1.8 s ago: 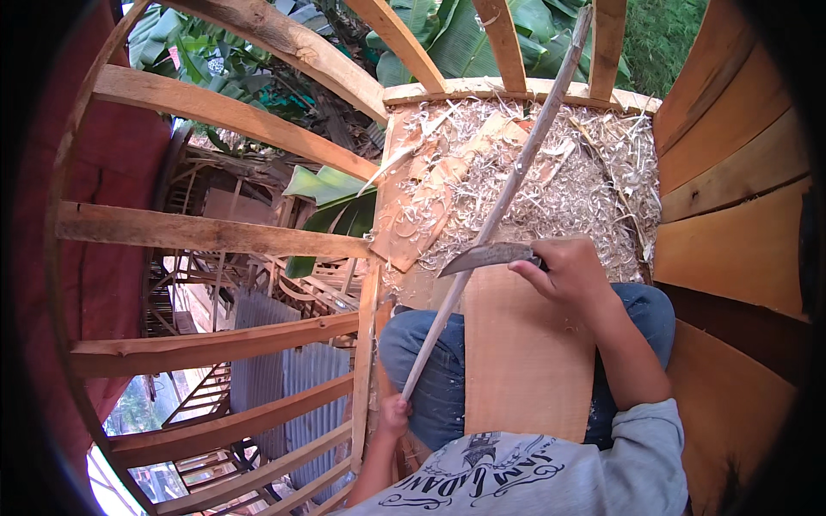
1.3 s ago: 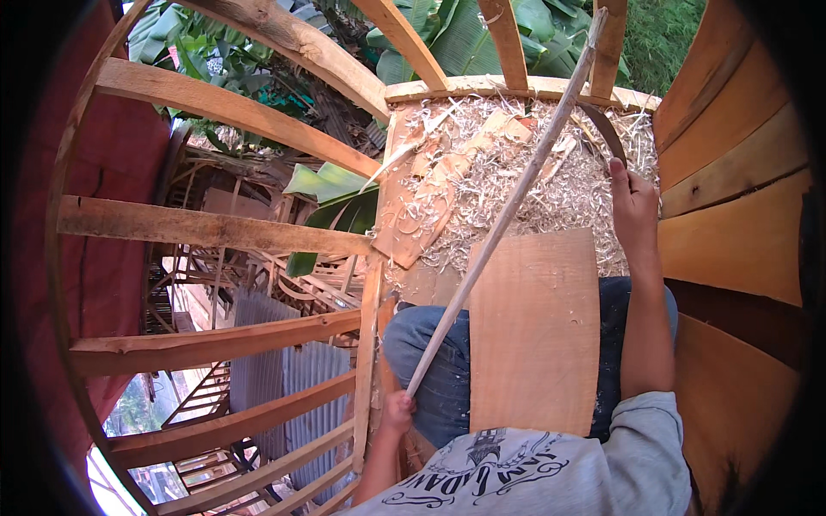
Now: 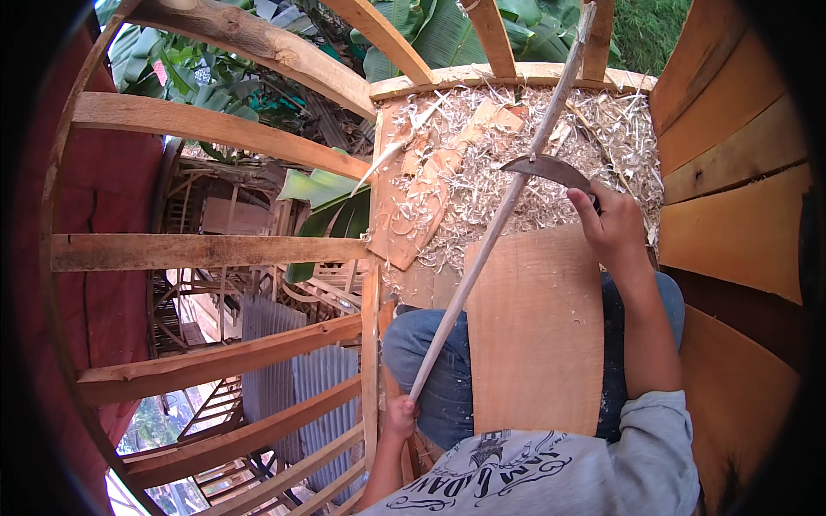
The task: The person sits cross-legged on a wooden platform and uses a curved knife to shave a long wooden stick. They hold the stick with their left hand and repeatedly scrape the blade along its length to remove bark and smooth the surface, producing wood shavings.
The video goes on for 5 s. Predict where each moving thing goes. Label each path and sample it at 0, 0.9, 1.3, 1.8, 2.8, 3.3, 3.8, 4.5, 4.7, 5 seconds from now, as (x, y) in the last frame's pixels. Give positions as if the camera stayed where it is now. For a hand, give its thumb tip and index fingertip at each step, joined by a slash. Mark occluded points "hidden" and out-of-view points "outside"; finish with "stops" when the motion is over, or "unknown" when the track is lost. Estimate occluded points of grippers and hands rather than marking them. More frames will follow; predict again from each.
long wooden stick: (499, 221) (495, 217) (492, 214) (493, 215) (494, 216) (481, 231) stops
curved knife with wooden handle: (563, 173) (550, 174) (512, 224) (510, 233) (520, 218) (482, 291) (515, 216) (521, 206) (476, 298) (490, 268)
right hand: (559, 203)/(580, 219) (554, 206)/(569, 221) (527, 245)/(553, 243) (517, 255)/(541, 252) (520, 249)/(543, 249) (505, 278)/(532, 266) (527, 240)/(547, 237) (529, 235)/(553, 237) (497, 290)/(522, 278) (510, 273)/(530, 266)

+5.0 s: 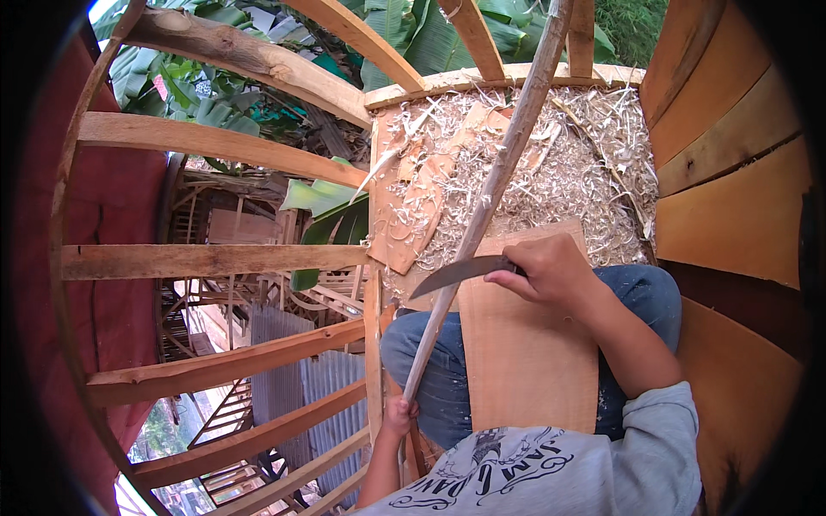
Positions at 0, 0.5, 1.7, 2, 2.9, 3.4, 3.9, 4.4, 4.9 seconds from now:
long wooden stick: (474, 236) (471, 240) (476, 239) (476, 233) (479, 238) (488, 246) (482, 243) (474, 246) (470, 243)
curved knife with wooden handle: (476, 267) (488, 233) (501, 236) (489, 279) (479, 296) (496, 265) (496, 260) (488, 261) (469, 319)
right hand: (495, 271)/(517, 264) (509, 241)/(532, 241) (517, 262)/(532, 261) (508, 284)/(528, 281) (501, 305)/(514, 300) (515, 284)/(526, 279) (514, 283)/(526, 279) (517, 273)/(528, 270) (502, 315)/(508, 308)

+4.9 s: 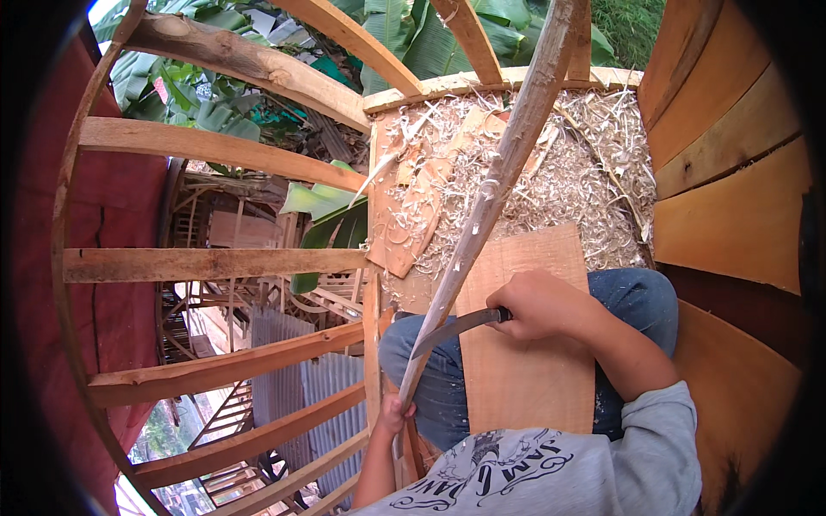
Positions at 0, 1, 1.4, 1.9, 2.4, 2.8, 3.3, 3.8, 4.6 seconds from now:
long wooden stick: (469, 246) (502, 257) (522, 244) (509, 240) (494, 247) (484, 249) (487, 257) (483, 263) (486, 267)
curved knife with wooden handle: (466, 322) (469, 293) (501, 248) (498, 250) (496, 253) (512, 260) (502, 259) (466, 309) (495, 257)
left hand: (392, 401)/(410, 413) (414, 399)/(428, 414) (414, 400)/(426, 414) (408, 400)/(422, 413) (403, 399)/(420, 414) stops
right hand: (499, 319)/(505, 311) (492, 284)/(508, 284) (498, 281)/(520, 286) (496, 278)/(518, 282) (499, 274)/(516, 275) (505, 303)/(522, 308) (503, 283)/(515, 284) (483, 327)/(502, 325) (491, 303)/(510, 311)

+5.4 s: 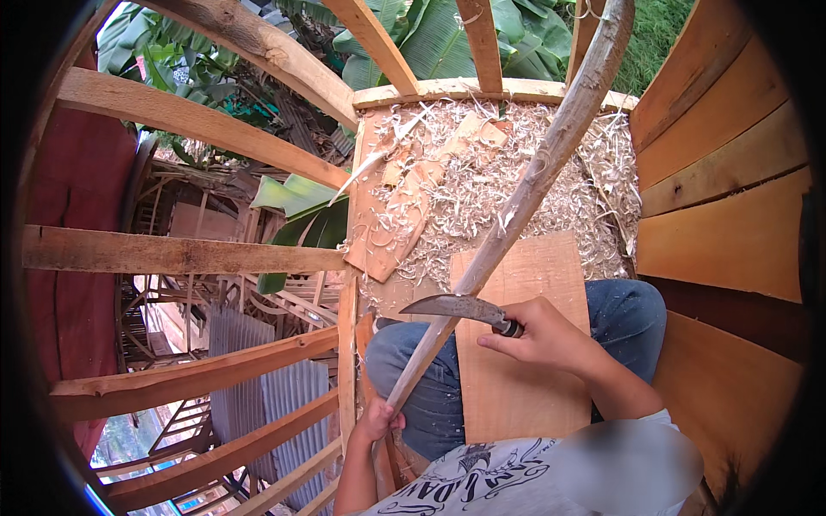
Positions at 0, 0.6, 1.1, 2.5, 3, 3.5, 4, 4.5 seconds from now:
long wooden stick: (475, 277) (480, 274) (482, 263) (473, 262) (469, 259) (472, 257) (449, 251) (448, 252)
curved knife with wooden handle: (474, 308) (491, 305) (511, 282) (483, 268) (459, 308) (508, 239) (498, 248) (506, 243)
right hand: (483, 344)/(501, 338) (518, 329)/(521, 314) (532, 308)/(537, 300) (501, 301)/(503, 290) (506, 293)/(509, 286) (531, 283)/(527, 269) (523, 286)/(525, 266) (527, 296)/(534, 309)

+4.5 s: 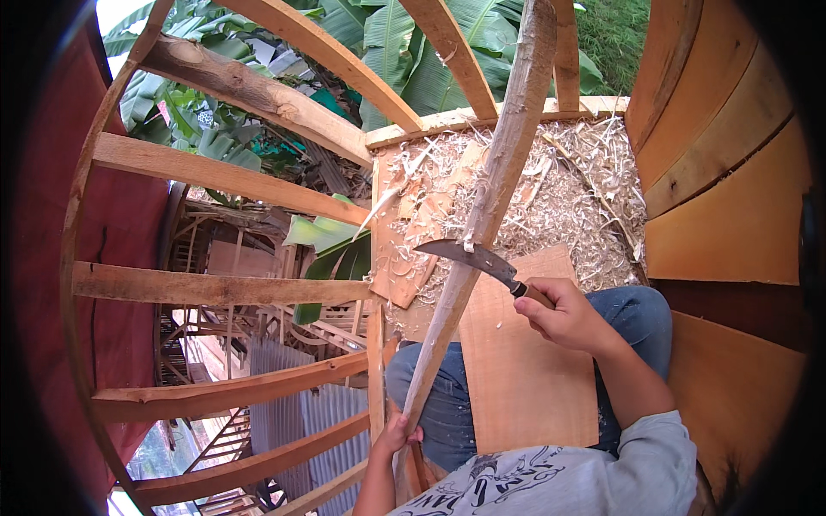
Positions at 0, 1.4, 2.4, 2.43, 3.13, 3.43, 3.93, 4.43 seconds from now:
curved knife with wooden handle: (493, 264) (498, 261) (496, 266) (494, 268) (494, 265) (494, 264) (503, 261) (511, 255)
right hand: (514, 311)/(525, 323) (522, 300)/(538, 317) (522, 304)/(536, 318) (523, 302)/(536, 316) (515, 314)/(535, 329) (515, 309)/(527, 324) (527, 298)/(544, 320) (528, 296)/(548, 297)

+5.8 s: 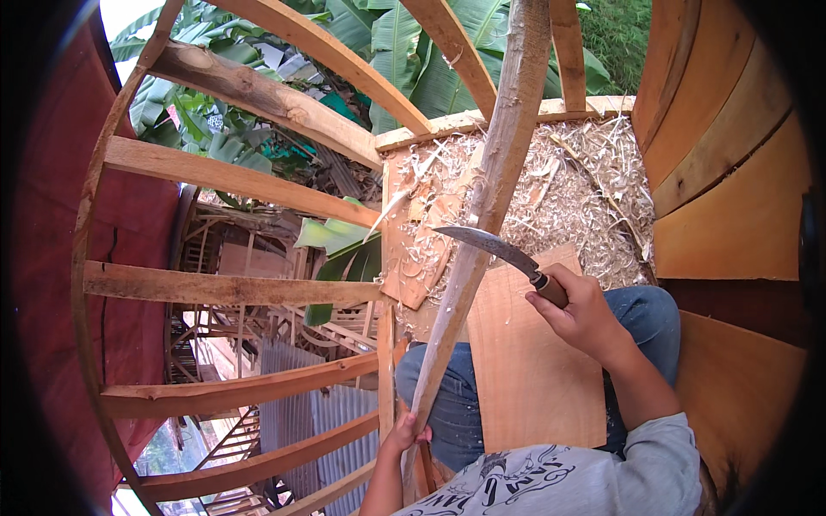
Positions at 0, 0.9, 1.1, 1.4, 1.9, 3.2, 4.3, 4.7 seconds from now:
curved knife with wooden handle: (515, 257) (522, 256) (522, 260) (509, 252) (510, 255) (575, 212) (526, 245) (506, 266)
right hand: (529, 300)/(543, 296) (544, 296)/(556, 304) (535, 308)/(548, 315) (529, 306)/(536, 309) (526, 300)/(541, 308) (572, 273)/(582, 282) (548, 284)/(560, 299) (524, 317)/(538, 326)

